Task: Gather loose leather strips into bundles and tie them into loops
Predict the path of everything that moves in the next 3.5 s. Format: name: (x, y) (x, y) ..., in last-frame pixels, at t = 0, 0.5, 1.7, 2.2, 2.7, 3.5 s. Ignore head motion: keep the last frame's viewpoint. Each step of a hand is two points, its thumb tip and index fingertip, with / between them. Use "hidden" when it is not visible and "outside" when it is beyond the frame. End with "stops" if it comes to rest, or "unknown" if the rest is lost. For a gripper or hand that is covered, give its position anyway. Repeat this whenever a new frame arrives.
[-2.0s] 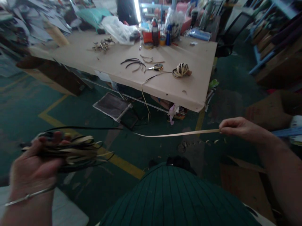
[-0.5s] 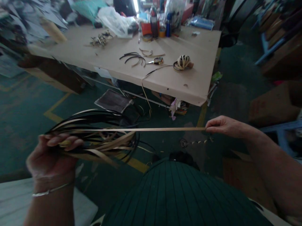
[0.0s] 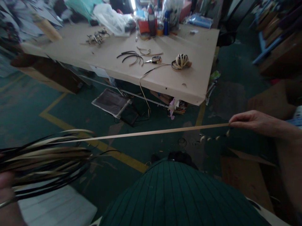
bundle of black and tan leather strips: (74, 144) (62, 149) (122, 139) hidden hidden (156, 137)
right hand: (229, 125)/(230, 129) (227, 123)/(227, 127) (193, 129)/(199, 133) (233, 118)/(235, 123) (223, 121)/(222, 124) (165, 134)/(167, 136)

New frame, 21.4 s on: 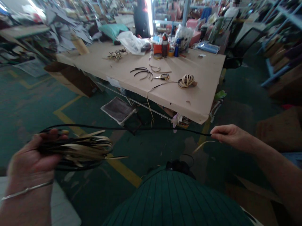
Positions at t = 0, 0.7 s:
right hand: (210, 137)/(211, 141) (162, 138)/(166, 134)

